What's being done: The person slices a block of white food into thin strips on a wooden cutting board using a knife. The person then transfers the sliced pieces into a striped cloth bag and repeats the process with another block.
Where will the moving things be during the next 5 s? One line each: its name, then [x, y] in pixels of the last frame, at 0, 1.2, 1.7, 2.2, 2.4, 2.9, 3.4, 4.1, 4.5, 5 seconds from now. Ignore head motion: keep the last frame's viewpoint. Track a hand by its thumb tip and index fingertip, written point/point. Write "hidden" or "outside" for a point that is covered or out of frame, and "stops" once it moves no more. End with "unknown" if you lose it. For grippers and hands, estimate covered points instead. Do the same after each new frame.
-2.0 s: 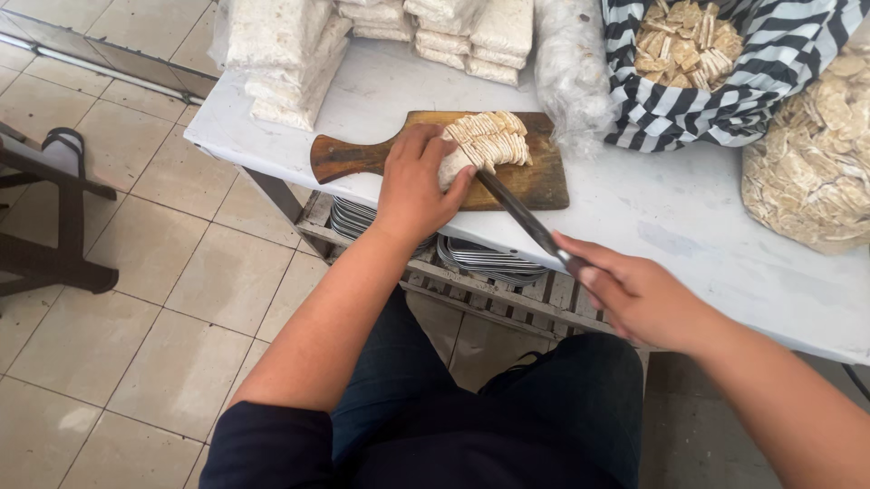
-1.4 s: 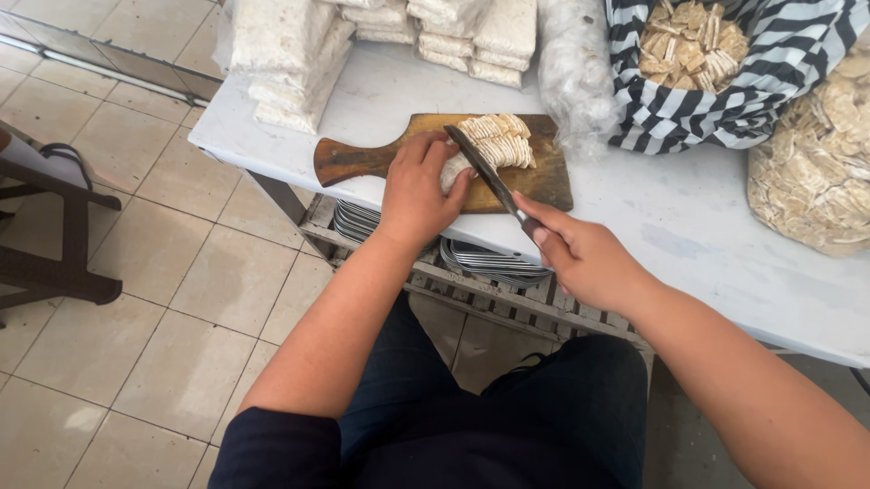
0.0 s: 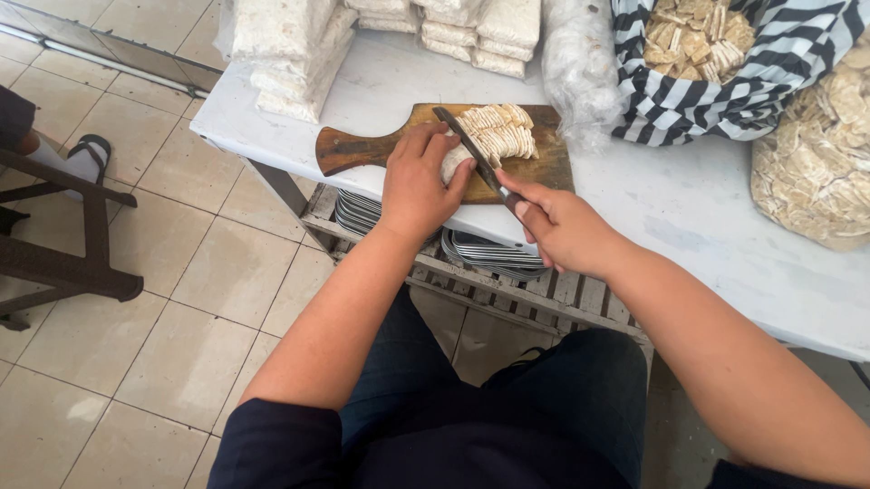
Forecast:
knife with wooden handle: [487, 170] [490, 177] [548, 207] [507, 190] [499, 184] [540, 226] [511, 197] [544, 242] [541, 217] [517, 189]
left hand: [468, 163]/[454, 140] [469, 163]/[455, 142] [472, 171]/[456, 144] [467, 170]/[455, 143] [467, 170]/[454, 145] [468, 169]/[453, 144] [466, 168]/[454, 145] [460, 160]/[438, 127] [111, 249]/[14, 232] [117, 279]/[46, 269]
right hand: [519, 208]/[497, 174] [521, 215]/[501, 178] [594, 259]/[571, 218] [550, 239]/[526, 200] [535, 225]/[512, 188] [588, 273]/[561, 234] [550, 244]/[526, 202] [586, 285]/[560, 245] [595, 268]/[572, 235] [562, 236]/[546, 206]

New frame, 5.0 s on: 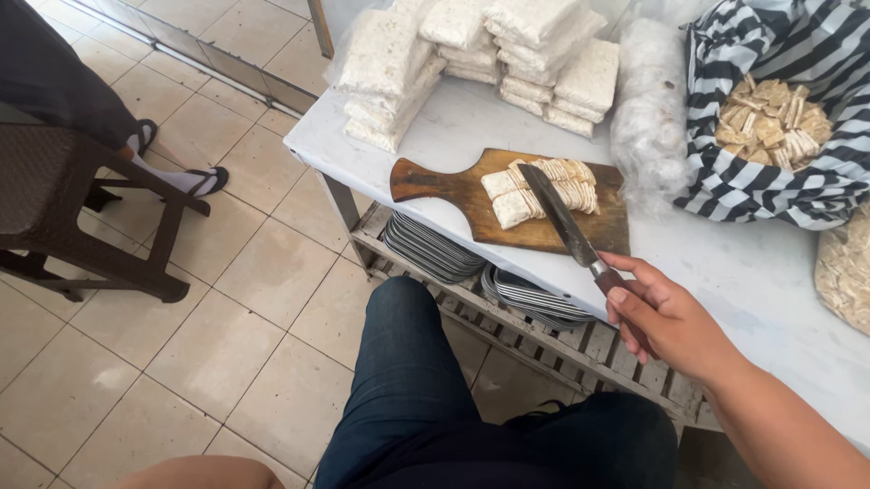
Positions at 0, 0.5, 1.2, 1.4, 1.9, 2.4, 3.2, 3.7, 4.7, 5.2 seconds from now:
knife with wooden handle: [574, 238] [557, 227] [556, 231] [555, 232] [537, 214] [585, 279] [553, 234] [567, 265] [550, 228] [589, 285]
white tempeh block cut into slices: [537, 190] [537, 190] [556, 186] stops
left hand: [215, 253]/[162, 234] [502, 228]/[493, 196] [522, 208]/[514, 184] stops
right hand: [613, 291]/[600, 259] [593, 284]/[591, 259] [588, 287]/[587, 267] [585, 284]/[585, 269] [559, 260]/[560, 246] [626, 337]/[615, 320] [582, 286]/[578, 271] [596, 315]/[592, 307] [573, 273]/[567, 257] [628, 339]/[615, 321]

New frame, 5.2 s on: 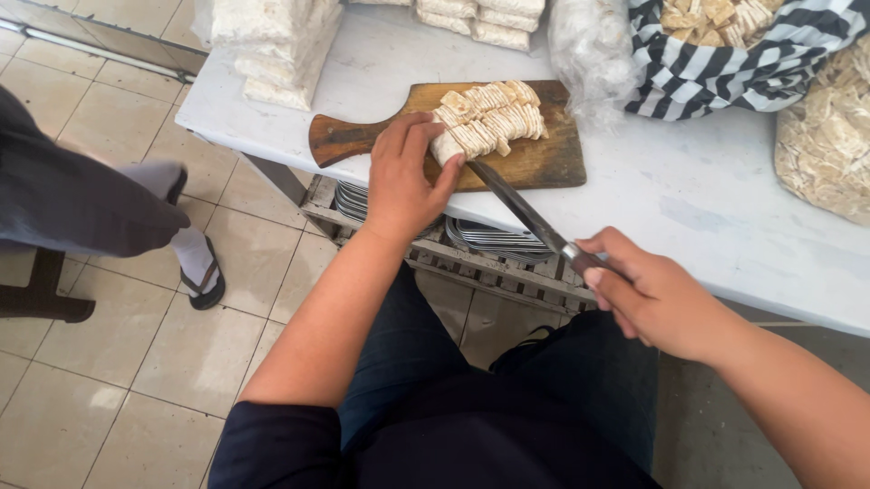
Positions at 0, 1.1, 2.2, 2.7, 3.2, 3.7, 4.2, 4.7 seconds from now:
knife with wooden handle: [537, 224] [499, 191] [469, 160] [546, 222] [491, 180] [499, 198] [503, 183] [470, 164]
right hand: [584, 273]/[569, 256] [534, 236]/[529, 226] [501, 204]/[496, 189] [594, 269]/[575, 247] [532, 231]/[522, 212] [537, 243]/[530, 233] [549, 238]/[538, 221] [502, 207]/[497, 191]

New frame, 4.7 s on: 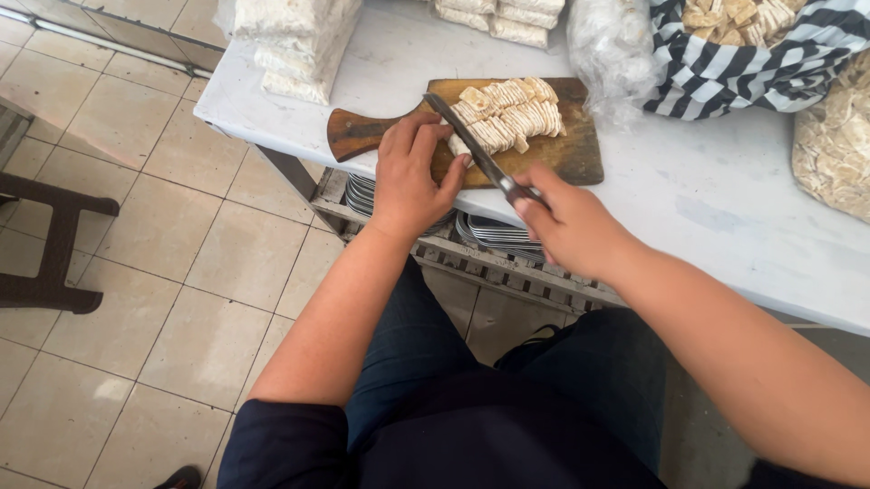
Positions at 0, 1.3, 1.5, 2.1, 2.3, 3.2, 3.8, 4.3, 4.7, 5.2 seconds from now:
knife with wooden handle: [485, 162] [499, 176] [496, 175] [503, 191] [546, 226] [496, 183] [498, 185] [573, 216] [641, 186] [656, 181]
left hand: [462, 159]/[445, 132] [459, 157]/[443, 133] [460, 158]/[443, 135] [460, 157]/[443, 135] [460, 156]/[442, 133] [455, 155]/[440, 139] [456, 155]/[440, 142] [455, 152]/[443, 140] [423, 160]/[401, 116] [390, 159]/[380, 123]
right hand: [517, 205]/[512, 189] [538, 228]/[530, 205] [536, 227]/[528, 204] [538, 238]/[535, 221] [594, 277]/[578, 255] [535, 232]/[526, 211] [536, 227]/[530, 209] [632, 268]/[611, 240] [679, 242]/[671, 212] [691, 235]/[680, 206]

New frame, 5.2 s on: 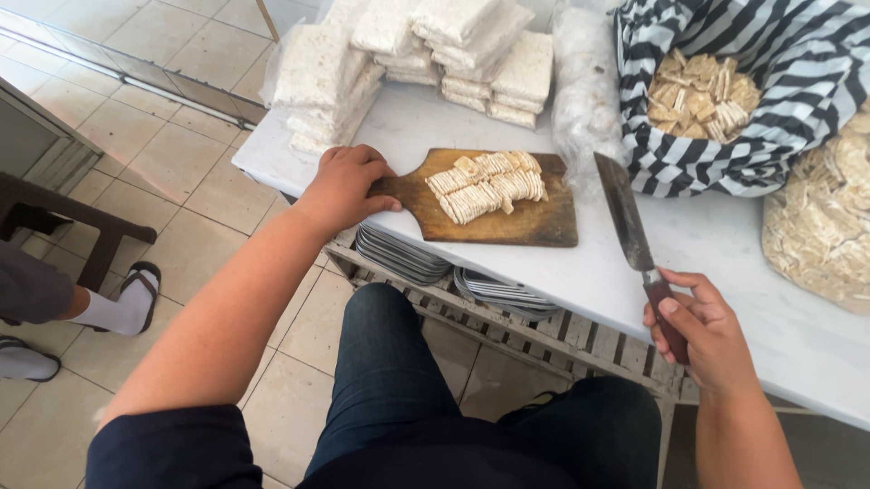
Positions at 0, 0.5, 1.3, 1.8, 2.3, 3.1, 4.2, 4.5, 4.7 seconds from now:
knife with wooden handle: [636, 249] [638, 244] [675, 246] [789, 278] [739, 189] [691, 114] [734, 105] [714, 92] [746, 117]
wooden cutting board: [476, 197] [483, 197] [491, 204] [662, 99] [677, 77] [673, 83] [639, 67] [659, 38] [665, 41]
white tempeh block cut into slices: [485, 185] [491, 186] [500, 185] [669, 77] [683, 62] [697, 64] [751, 82] hidden hidden
left hand: [395, 209]/[390, 178] [405, 213]/[393, 176] [396, 228]/[383, 179] [561, 120]/[538, 69] [604, 95]/[582, 49] [608, 95]/[587, 48] [567, 80]/[548, 24] [604, 58]/outside [612, 45]/outside
right hand: [668, 301]/[659, 273] [668, 298]/[660, 271] [697, 301]/[690, 276] [776, 338]/[790, 322] [747, 265]/[748, 239] [721, 171]/[716, 156] [753, 150]/[750, 141] [743, 139]/[733, 137] [756, 146]/[748, 145]

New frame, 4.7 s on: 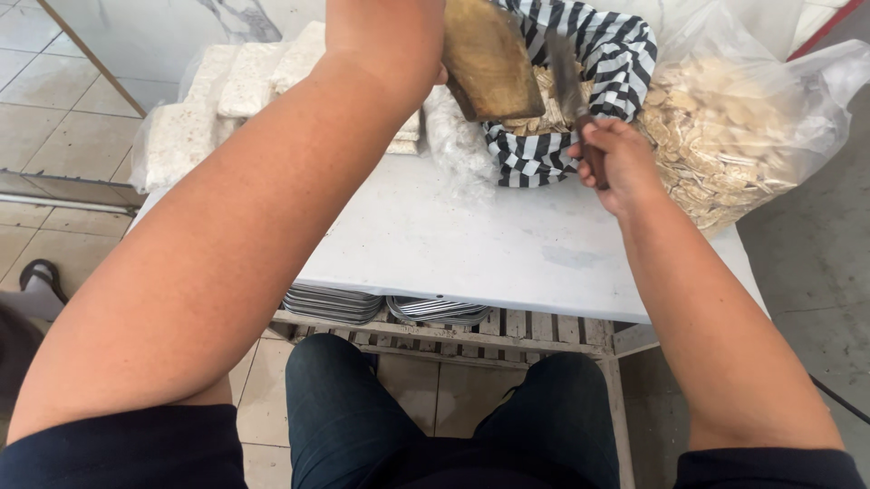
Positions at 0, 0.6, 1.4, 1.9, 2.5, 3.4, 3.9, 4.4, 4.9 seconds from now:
knife with wooden handle: [575, 103] [597, 124] [584, 181] [591, 189] [601, 188] stops
wooden cutting board: [483, 54] [422, 179] [413, 252] [400, 243] [424, 255] stops
left hand: [440, 65]/[415, 28] [338, 211]/[322, 170] [329, 267]/[328, 227] [327, 238]/[332, 200] [568, 121]/[581, 83] [573, 79]/[570, 56] [567, 117]/[579, 89] [562, 92]/[568, 63] [536, 56]/[519, 59]
right hand: [589, 126]/[585, 126] [614, 165]/[616, 153] [578, 241]/[590, 226] [580, 247]/[591, 235] [585, 244]/[596, 234] stops

